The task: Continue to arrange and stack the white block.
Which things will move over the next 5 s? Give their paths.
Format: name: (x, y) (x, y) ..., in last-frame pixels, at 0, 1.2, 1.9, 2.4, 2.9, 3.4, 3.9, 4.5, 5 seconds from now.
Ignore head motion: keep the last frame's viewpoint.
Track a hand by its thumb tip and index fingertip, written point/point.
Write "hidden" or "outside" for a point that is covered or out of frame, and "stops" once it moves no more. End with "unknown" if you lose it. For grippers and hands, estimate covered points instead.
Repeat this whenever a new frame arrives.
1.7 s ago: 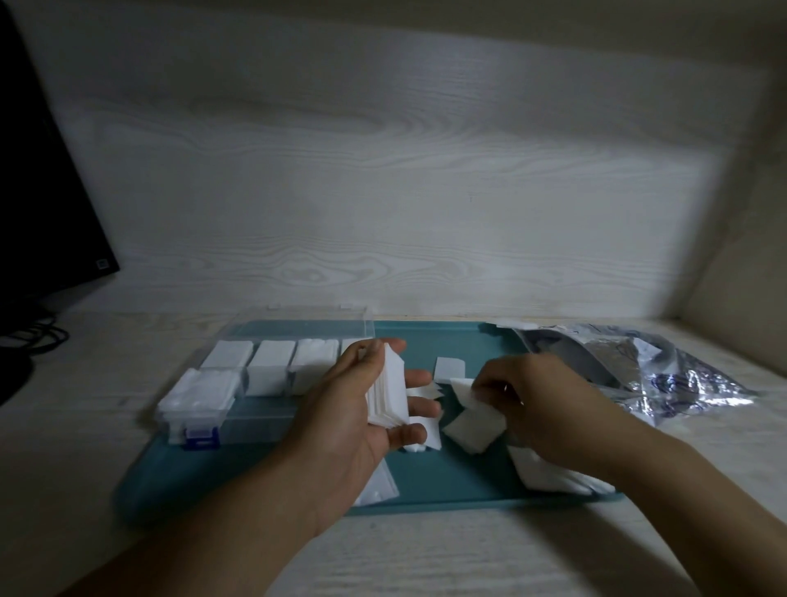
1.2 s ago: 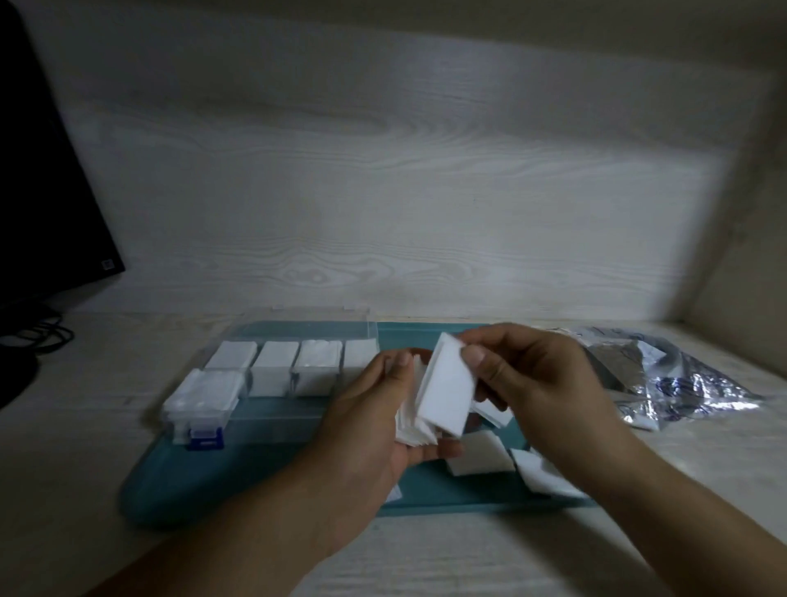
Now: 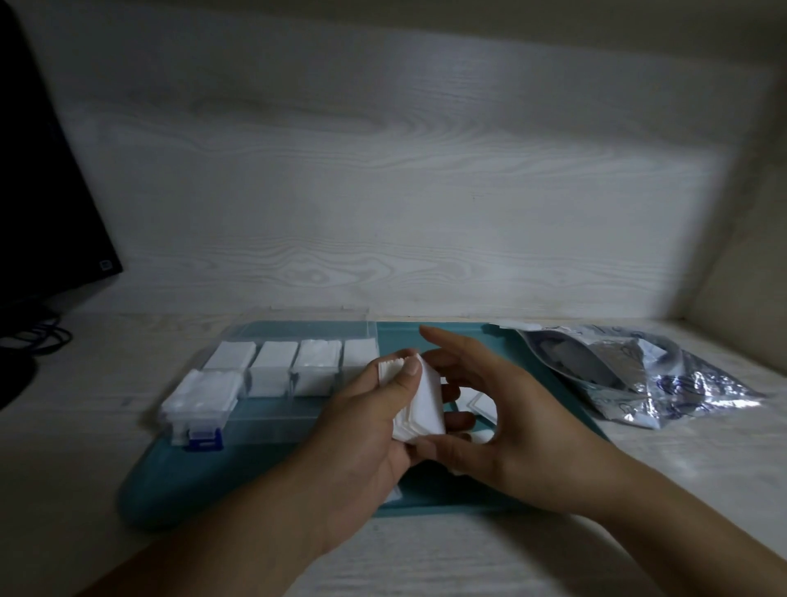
stack of white cotton pads: (414, 399) (397, 393) (400, 397) (413, 406) (412, 406) (407, 400) (397, 396) (401, 397) (417, 407)
white cotton pad: hidden (472, 454) (478, 418) (431, 401) hidden hidden hidden hidden hidden
white cotton pad: hidden hidden (474, 458) (474, 458) (474, 458) (474, 458) (469, 441) (493, 395) (434, 400)
left hand: (422, 361)/(450, 351) (392, 352)/(419, 343) (398, 356)/(422, 350) (416, 366)/(442, 359) (419, 368)/(442, 354) (406, 359)/(431, 344) (391, 355)/(415, 350) (396, 358)/(421, 351) (422, 366)/(445, 353)
right hand: (418, 446)/(421, 327) (459, 480)/(443, 441) (476, 398)/(470, 397) (442, 392)/(437, 377) (415, 450)/(416, 334) (435, 404)/(434, 328) (454, 452)/(450, 426) (476, 366)/(468, 354) (451, 371)/(451, 368)

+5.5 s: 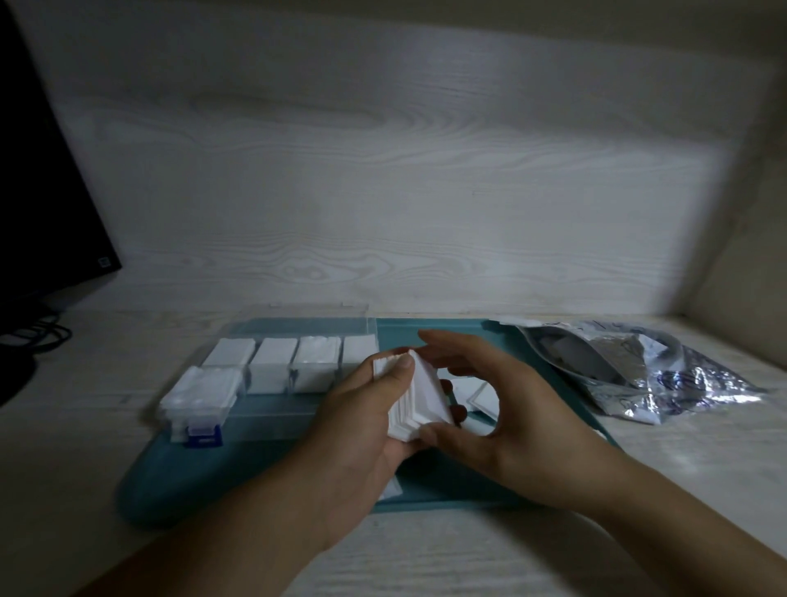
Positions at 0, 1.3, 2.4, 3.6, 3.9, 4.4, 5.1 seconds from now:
stack of white cotton pads: (414, 398) (415, 400) (399, 388) (405, 394) (413, 399) stops
white cotton pad: hidden hidden (475, 437) (486, 391) (438, 396) hidden hidden
left hand: (413, 359)/(432, 344) (426, 372)/(443, 349) (403, 358)/(420, 344) (409, 363)/(429, 352) (427, 372)/(445, 361) (419, 367)/(434, 347) (424, 368)/(443, 345)
right hand: (422, 435)/(422, 332) (415, 447)/(418, 323) (477, 438)/(456, 430) (479, 355)/(473, 364) (456, 375)/(438, 373) (444, 386)/(440, 350) (420, 447)/(423, 321)

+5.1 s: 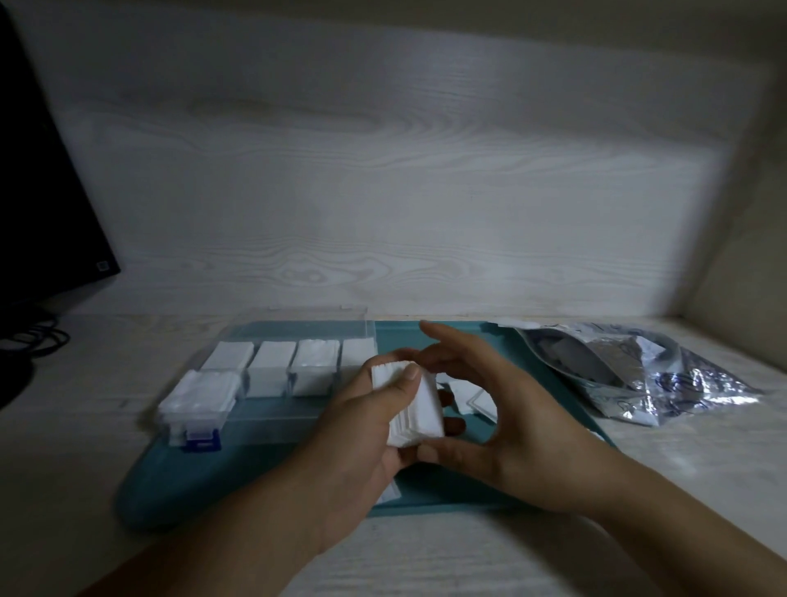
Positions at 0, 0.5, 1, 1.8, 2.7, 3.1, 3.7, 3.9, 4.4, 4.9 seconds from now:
stack of white cotton pads: (412, 404) (403, 396) (404, 397) (407, 401) (415, 411) (412, 406) (415, 406) (411, 404) (419, 409) (399, 391)
white cotton pad: hidden (491, 398) (500, 395) (485, 405) (434, 408) hidden hidden hidden hidden hidden
left hand: (422, 371)/(441, 348) (406, 362)/(425, 350) (407, 365)/(426, 354) (410, 369)/(430, 359) (423, 374)/(445, 360) (420, 371)/(436, 354) (424, 373)/(435, 341) (420, 371)/(439, 349) (424, 370)/(450, 354) (404, 350)/(422, 339)
right hand: (419, 450)/(421, 325) (484, 410)/(498, 397) (501, 366)/(495, 364) (485, 402)/(497, 387) (436, 396)/(425, 364) (420, 452)/(418, 332) (421, 447)/(423, 326) (421, 444)/(429, 322) (423, 453)/(433, 315) (453, 382)/(449, 324)

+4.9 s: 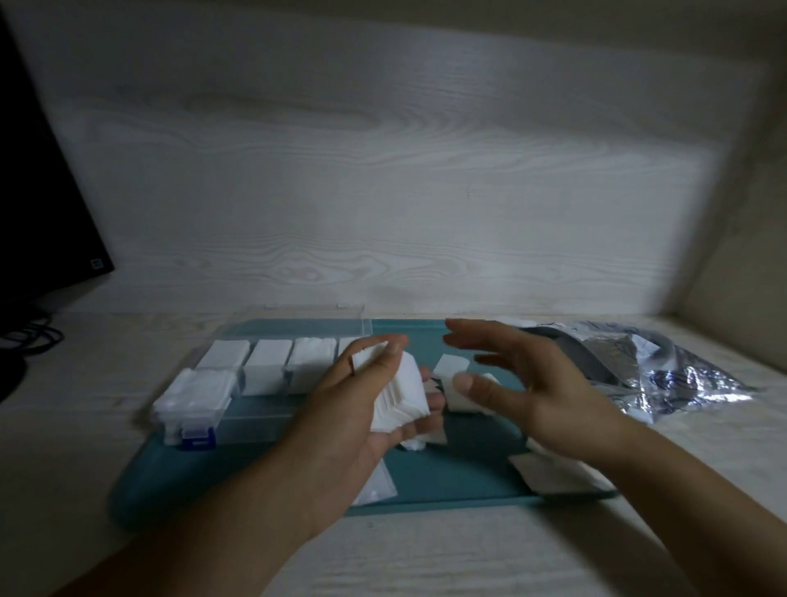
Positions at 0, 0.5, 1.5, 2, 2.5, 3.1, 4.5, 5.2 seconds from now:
stack of white cotton pads: (395, 389) (390, 391) (390, 389) (392, 392) (408, 388) (353, 359) (348, 367) (369, 377)
white cotton pad: hidden hidden hidden (479, 363) (428, 383) hidden hidden hidden
white cotton pad: hidden hidden hidden hidden hidden hidden (426, 385) (400, 366)
left hand: (401, 348)/(418, 336) (396, 351)/(414, 341) (396, 353)/(411, 342) (394, 356)/(411, 345) (413, 362)/(431, 349) (353, 319)/(372, 308) (349, 331)/(378, 327) (374, 338)/(406, 330)
right hand: (449, 380)/(445, 322) (476, 408)/(462, 373) (491, 391)/(457, 366) (493, 360)/(483, 354) (429, 383)/(434, 413) (482, 353)/(471, 349) (436, 374)/(443, 395) (419, 341)/(408, 357)

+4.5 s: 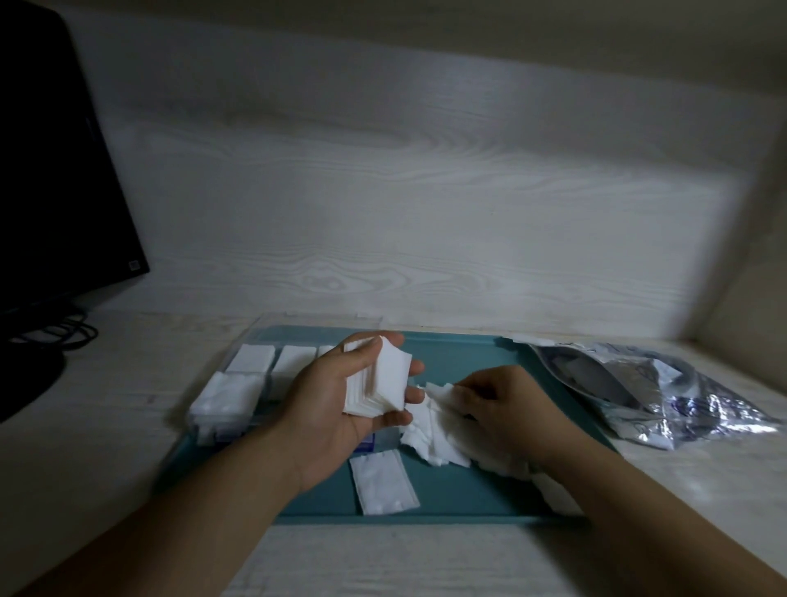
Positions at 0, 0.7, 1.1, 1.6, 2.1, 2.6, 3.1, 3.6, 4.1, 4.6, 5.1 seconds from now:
stack of white cotton pads: (376, 378) (399, 389) (394, 381) (401, 385) (403, 391) (403, 389) (406, 397) (408, 396) (420, 373) (438, 344) (442, 350)
white cotton pad: (448, 399) (428, 379) hidden hidden hidden hidden hidden hidden hidden hidden hidden
left hand: (379, 343)/(406, 340) (406, 351)/(434, 345) (403, 350)/(418, 328) (413, 355)/(438, 349) (414, 354)/(438, 345) (433, 407)/(443, 350) (443, 425)/(460, 389) (441, 434)/(451, 412) (451, 403)/(439, 321) (438, 366)/(406, 295) (427, 365)/(414, 299)
right hand: (457, 388)/(464, 410) (446, 356)/(437, 372) (421, 381)/(428, 317) (421, 424)/(422, 319) (413, 431)/(417, 325) (394, 445)/(411, 308) (385, 456)/(397, 312) (383, 463)/(409, 305) (427, 371)/(425, 358) (448, 358)/(450, 304) (455, 355)/(458, 299)

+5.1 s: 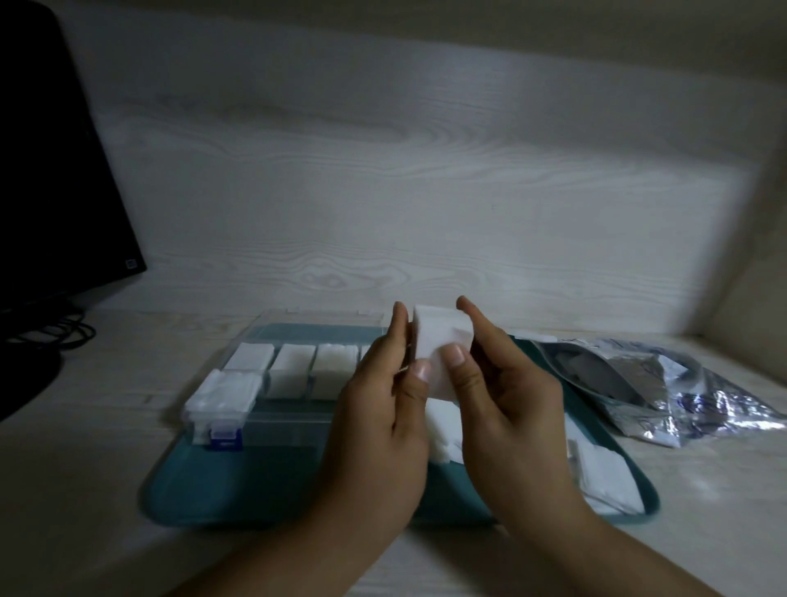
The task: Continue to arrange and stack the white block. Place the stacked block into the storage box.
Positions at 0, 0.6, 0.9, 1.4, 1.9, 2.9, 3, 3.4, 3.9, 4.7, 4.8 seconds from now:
stack of white cotton pads: (440, 347) (438, 353) (447, 370) (419, 364) (410, 369) (292, 382) (282, 397) (267, 419) (271, 405) stops
left hand: (425, 362)/(411, 295) (426, 363)/(429, 312) (436, 369)/(420, 298) (408, 340)/(404, 323) (397, 335)/(393, 331) (228, 360)/(252, 351) (227, 383)/(256, 372) (251, 411)/(277, 385) (253, 411)/(272, 400) (428, 412)/(433, 392) (451, 432)/(446, 413)
right hand: (454, 352)/(457, 294) (445, 345)/(436, 324) (468, 332)/(446, 335) (420, 372)/(412, 354) (428, 360)/(410, 357) (289, 370)/(314, 376) (286, 380)/(319, 382) (270, 393)/(311, 369) (304, 351)/(320, 329) (442, 421)/(440, 398) (439, 424)/(449, 411)

